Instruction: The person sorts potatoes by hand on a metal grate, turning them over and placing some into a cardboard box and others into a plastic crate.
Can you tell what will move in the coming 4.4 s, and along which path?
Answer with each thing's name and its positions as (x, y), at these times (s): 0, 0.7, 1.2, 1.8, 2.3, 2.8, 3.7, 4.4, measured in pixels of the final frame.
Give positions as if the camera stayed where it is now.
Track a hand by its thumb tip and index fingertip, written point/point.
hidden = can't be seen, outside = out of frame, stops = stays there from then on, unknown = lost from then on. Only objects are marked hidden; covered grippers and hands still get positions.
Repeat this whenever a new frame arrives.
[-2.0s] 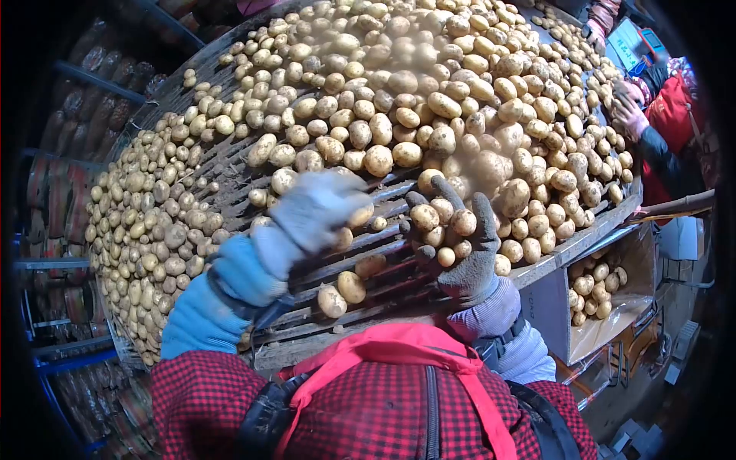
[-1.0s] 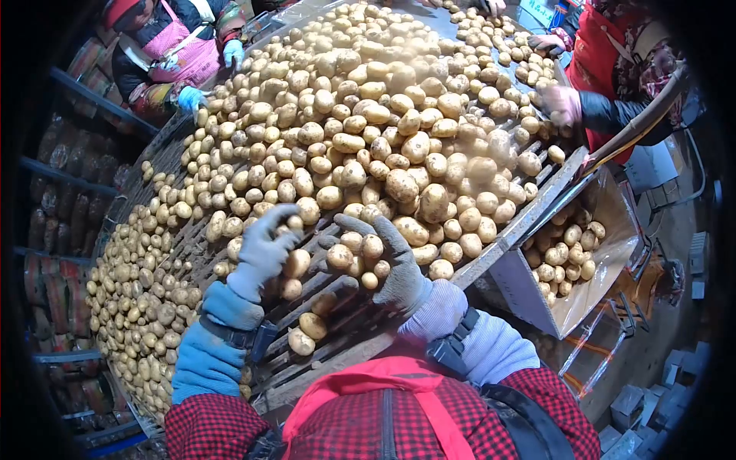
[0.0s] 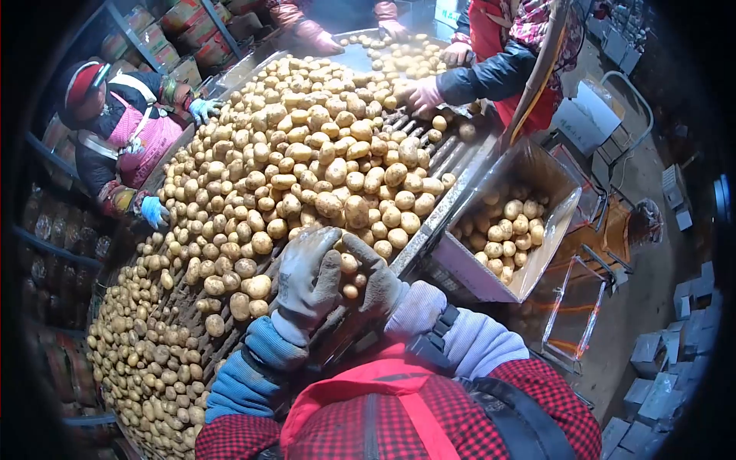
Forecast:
handful of small potatoes: (351, 274) (360, 251) (550, 267) (610, 230) hidden hidden hidden hidden
left hand: (336, 259)/(333, 233) (309, 231)/(312, 206) (402, 266)/(404, 234) (402, 268)/(403, 238) (404, 266)/(403, 236) (286, 306)/(252, 278) (267, 204)/(241, 170) (249, 284)/(229, 263)
right hand: (350, 238)/(336, 247) (387, 212)/(348, 221) (574, 260)/(558, 246) (629, 230)/(617, 221) (582, 166)/(573, 151) (395, 200)/(385, 188) (388, 215)/(386, 197) (390, 215)/(389, 197)

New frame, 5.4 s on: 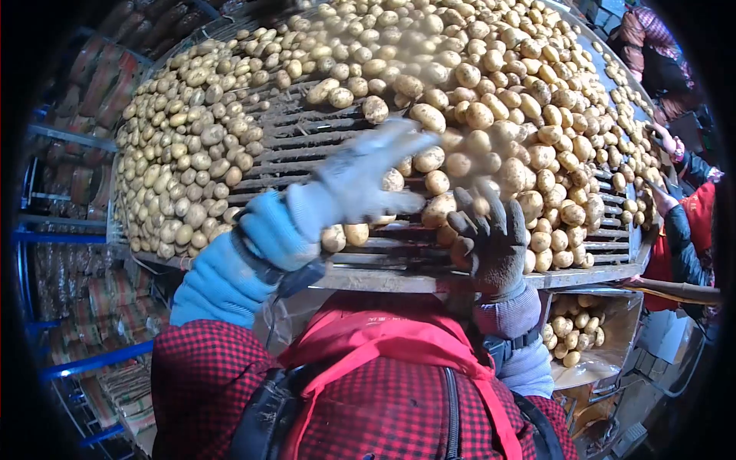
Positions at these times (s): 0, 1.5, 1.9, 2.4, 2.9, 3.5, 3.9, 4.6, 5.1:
left hand: (413, 207)/(430, 142) (308, 197)/(296, 167) (250, 125)/(236, 112) (303, 153)/(301, 124) (264, 106)/(259, 84) (277, 82)/(264, 77) (277, 91)/(272, 82) (279, 93)/(272, 83) (282, 105)/(280, 90)
right hand: (516, 205)/(483, 186) (473, 229)/(482, 189) (486, 187)/(461, 173) (448, 166)/(435, 152) (468, 165)/(441, 157) stops

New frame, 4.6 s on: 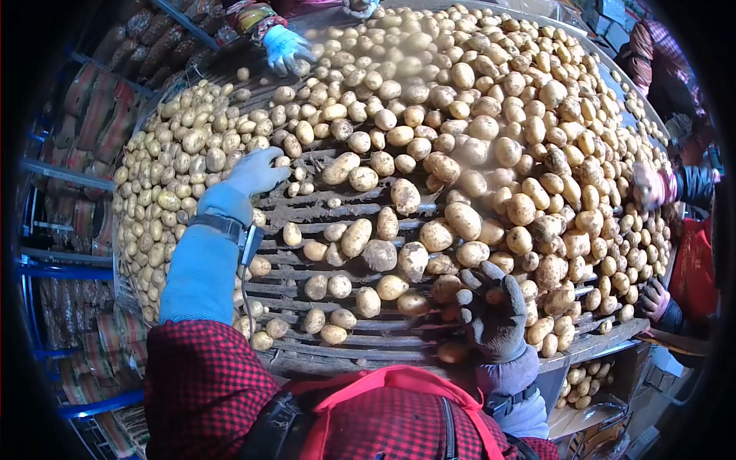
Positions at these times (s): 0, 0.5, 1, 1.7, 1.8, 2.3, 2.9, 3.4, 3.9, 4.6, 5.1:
handful of small potatoes: hidden hidden hidden hidden hidden (430, 305) (416, 307) (414, 309) (418, 306) stops
left hand: (289, 169)/(278, 151) (294, 184)/(289, 162) (324, 198)/(315, 177) (376, 242)/(372, 220) (421, 300)/(427, 276) (339, 207)/(334, 188) (373, 263)/(370, 230) (298, 229)/(284, 198) (295, 153)/(276, 135) (257, 206)/(257, 175) (261, 204)/(258, 178)
right hand: (512, 278)/(483, 264) (512, 277)/(482, 262) (510, 275)/(479, 260) (462, 292)/(427, 264) (452, 285)/(422, 264) (464, 271)/(423, 252) stops

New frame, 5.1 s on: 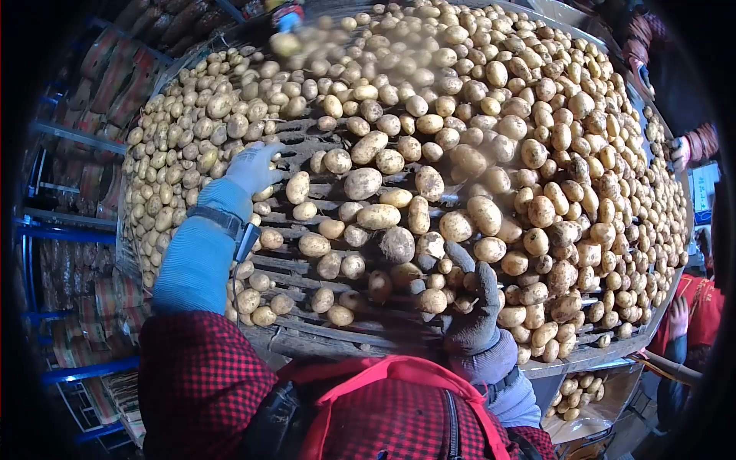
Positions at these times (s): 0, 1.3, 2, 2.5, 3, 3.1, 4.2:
handful of small potatoes: (440, 292) hidden (460, 299) (463, 294) (465, 295) (466, 295) (543, 329)
pair of large potatoes: hidden hidden hidden (331, 174) hidden hidden (404, 204)
left hand: (280, 176)/(280, 149) (471, 330)/(485, 290) (381, 186)/(352, 156) (340, 174)/(333, 160) (359, 160)/(362, 138) (359, 162)/(364, 137) (425, 227)/(421, 198)
right hand: (486, 268)/(445, 244) (491, 277)/(465, 256) (510, 277)/(470, 247) (481, 315)/(504, 248) (513, 270)/(473, 245) (513, 270)/(474, 244) (575, 352)/(587, 305)

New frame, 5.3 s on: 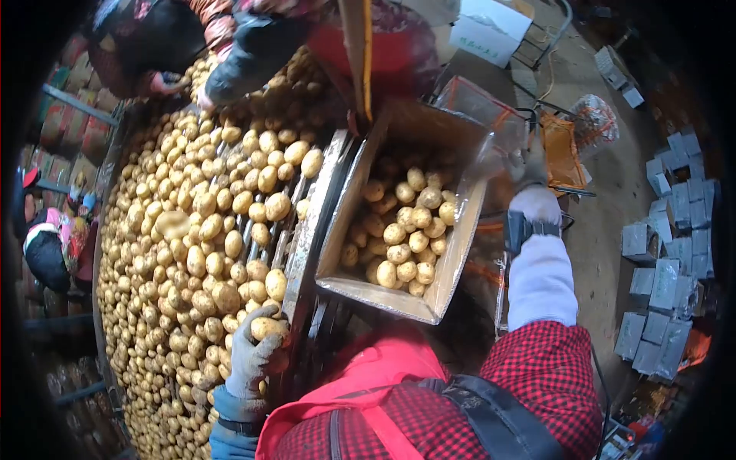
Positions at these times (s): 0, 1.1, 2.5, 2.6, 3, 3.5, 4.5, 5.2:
pair of large potatoes: (270, 333) (346, 325) (496, 264) (504, 267) (529, 274) (530, 292) hidden hidden
left hand: (276, 334)/(274, 311) (334, 312)/(339, 277) (331, 324)/(334, 297) (330, 323)/(334, 296) (328, 322)/(333, 295) (334, 324)/(332, 299) (332, 325)/(326, 301) (223, 414)/(183, 406)
right hand: (535, 134)/(524, 133) (362, 331)/(338, 296) (523, 256)/(500, 231) (533, 256)/(507, 234) (553, 263)/(532, 256) (547, 281)/(531, 274) (405, 32)/(390, 38) (251, 322)/(240, 296)

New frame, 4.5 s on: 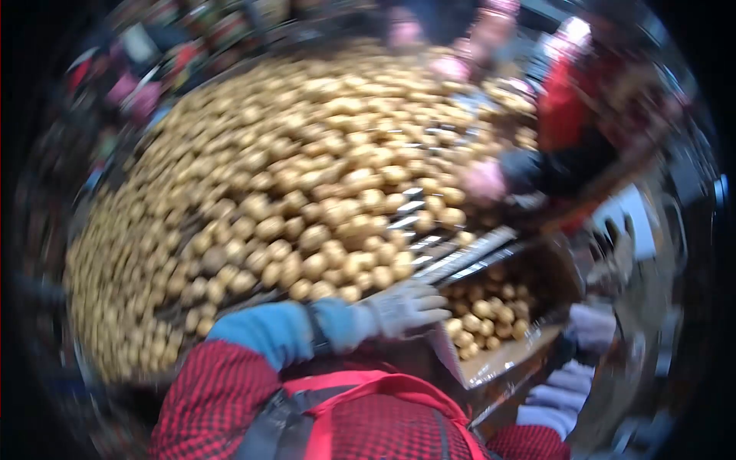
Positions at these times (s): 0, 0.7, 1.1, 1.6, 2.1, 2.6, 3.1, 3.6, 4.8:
left hand: (429, 330)/(448, 313) (221, 294)/(193, 249) (236, 294)/(236, 240) (280, 230)/(277, 179) (332, 204)/(328, 158) (360, 163)/(356, 128) (363, 168)/(352, 141) (222, 206)/(202, 193) (315, 178)/(319, 169)
right hand: (623, 225)/(610, 214) (370, 270)/(385, 246) (360, 264)/(375, 241) (352, 265)/(372, 233) (359, 256)/(379, 225) (366, 254)/(381, 226) (363, 260)/(374, 232) stops

